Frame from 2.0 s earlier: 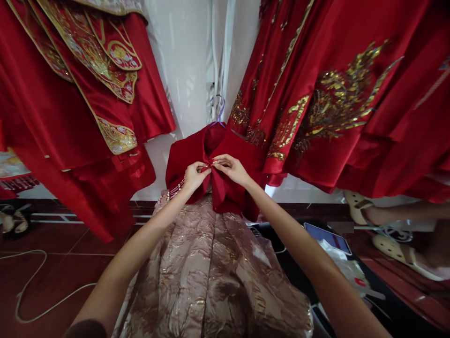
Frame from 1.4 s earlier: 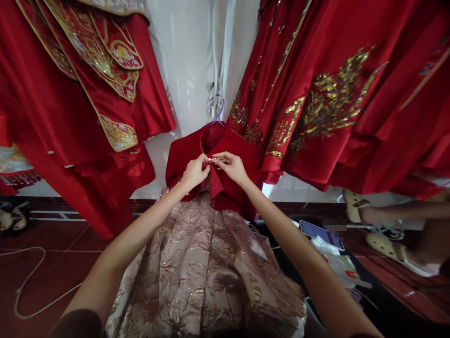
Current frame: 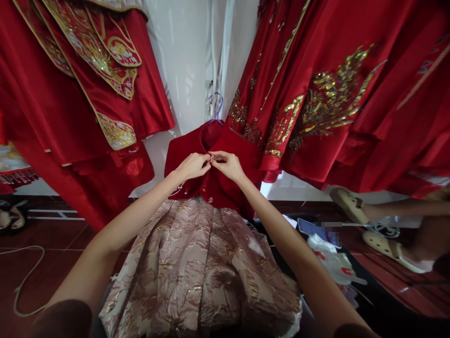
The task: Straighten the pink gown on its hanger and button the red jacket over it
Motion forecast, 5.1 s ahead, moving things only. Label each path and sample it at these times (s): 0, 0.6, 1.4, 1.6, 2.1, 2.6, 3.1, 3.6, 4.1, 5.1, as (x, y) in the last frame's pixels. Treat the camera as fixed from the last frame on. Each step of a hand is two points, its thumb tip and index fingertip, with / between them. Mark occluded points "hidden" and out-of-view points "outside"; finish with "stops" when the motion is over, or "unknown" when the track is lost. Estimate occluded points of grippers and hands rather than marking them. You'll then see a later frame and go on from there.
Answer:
red jacket: (218, 176) (219, 168) (216, 164) stops
left hand: (210, 165)/(209, 167) (206, 163)/(213, 168) (185, 171)/(185, 169) (186, 171)/(186, 169) (185, 170)/(185, 168) (187, 169)/(187, 169) (186, 171)/(186, 167) (188, 173)/(190, 170) stops
right hand: (211, 162)/(208, 154) (227, 180)/(230, 173) (191, 176)/(192, 172) (190, 172)/(189, 169) (189, 170)/(187, 167) (191, 170)/(188, 168) (195, 171)/(191, 168) (197, 171)/(193, 169) (193, 170)/(195, 165) (194, 171)/(194, 166)

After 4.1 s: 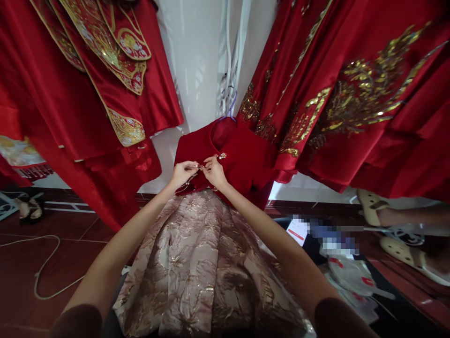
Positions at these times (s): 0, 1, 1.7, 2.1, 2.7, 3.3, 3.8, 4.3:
left hand: (199, 170)/(199, 166) (198, 170)/(199, 168) (198, 192)/(195, 184) (196, 190)/(193, 184) (194, 186)/(194, 186) (197, 191)/(196, 188) (196, 194)/(194, 188) (199, 195)/(199, 190)
right hand: (203, 168)/(205, 163) (204, 169)/(204, 164) (219, 189)/(217, 187) (215, 194)/(217, 192) (199, 187)/(202, 187) (200, 188)/(200, 188) (205, 191)/(203, 186) (204, 191)/(204, 187)

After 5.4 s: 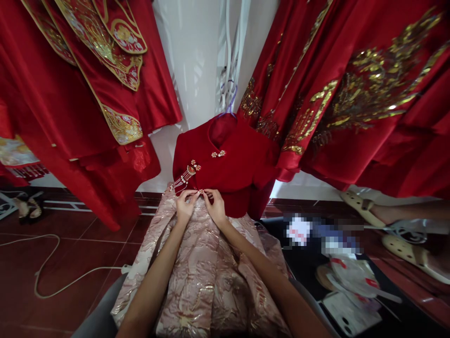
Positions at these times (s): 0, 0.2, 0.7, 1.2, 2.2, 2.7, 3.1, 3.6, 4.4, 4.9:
red jacket: (224, 165) (224, 165) (224, 165) (227, 163) (238, 162) (241, 150) (230, 165) (230, 137) (178, 191) (177, 187)
pink brocade gown: (207, 265) (207, 265) (207, 265) (207, 265) (207, 265) (207, 265) (207, 265) (207, 265) (217, 239) (219, 235)
purple wire hanger: (229, 110) (229, 110) (229, 110) (229, 110) (229, 110) (229, 110) (229, 110) (229, 110) (231, 128) (233, 127)
left hand: (199, 195)/(197, 193) (199, 196)/(197, 193) (200, 196)/(197, 194) (197, 171)/(200, 171) (222, 157)/(222, 155) (223, 157)/(225, 158) (217, 156)/(218, 157) (189, 142)/(184, 121) (178, 179)/(174, 172) (193, 134)/(195, 133)
right hand: (206, 195)/(204, 192) (205, 196)/(204, 192) (205, 197)/(204, 193) (210, 199)/(211, 193) (212, 201)/(214, 198) (225, 171)/(226, 169) (216, 129)/(221, 127) (241, 144)/(252, 146) (266, 137)/(269, 142) (269, 137)/(267, 138)

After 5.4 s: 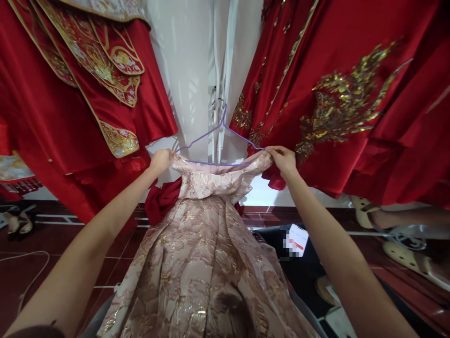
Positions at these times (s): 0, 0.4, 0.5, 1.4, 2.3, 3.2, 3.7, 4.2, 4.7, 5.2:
pink brocade gown: (208, 249) (202, 256) (204, 258) (200, 260) (203, 254) (200, 252) (196, 251) (202, 251) stops
left hand: (174, 154)/(172, 157) (195, 170)/(193, 172) (212, 168)/(211, 169) (214, 177)/(211, 178) (190, 160)/(192, 161) (173, 151)/(174, 152) (174, 148)/(180, 153) (190, 164)/(191, 162) (168, 163)/(169, 162) (165, 161)/(165, 158)
right hand: (268, 148)/(267, 149) (264, 175)/(263, 175) (262, 177)/(261, 178) (270, 160)/(269, 161) (251, 143)/(254, 144) stops

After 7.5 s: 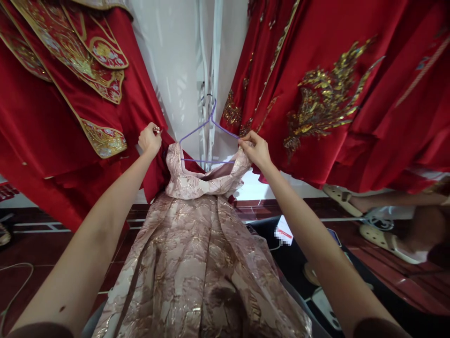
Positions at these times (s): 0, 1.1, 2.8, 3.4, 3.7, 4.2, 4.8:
red jacket: (156, 167) (185, 167) (197, 156) (207, 155) (208, 156) (214, 177) (212, 181)
pink brocade gown: (199, 247) (201, 249) (201, 274) stops
purple wire hanger: (211, 137) (213, 135) (210, 120) stops
left hand: (162, 132)/(159, 130) (199, 120)/(198, 128) (188, 143)/(183, 147) (192, 146)/(187, 150) (193, 147)/(188, 151) (189, 156)/(186, 153) (208, 171)/(208, 164)

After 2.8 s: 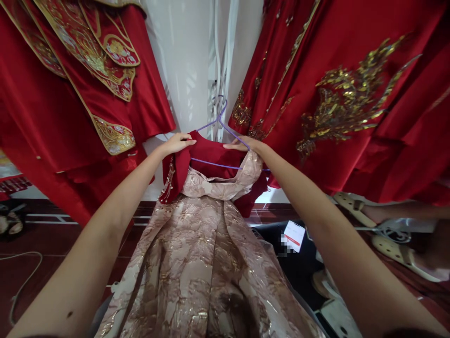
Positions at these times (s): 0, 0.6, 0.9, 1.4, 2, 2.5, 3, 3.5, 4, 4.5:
red jacket: (210, 157) (219, 155) (219, 156) (226, 177) (223, 181) stops
left hand: (197, 142)/(191, 147) (200, 146)/(195, 150) (201, 147)/(196, 151) (197, 156)/(194, 153) (217, 172)/(217, 164) (217, 175)/(214, 171) (216, 173)/(215, 170) (217, 173)/(216, 171) stops

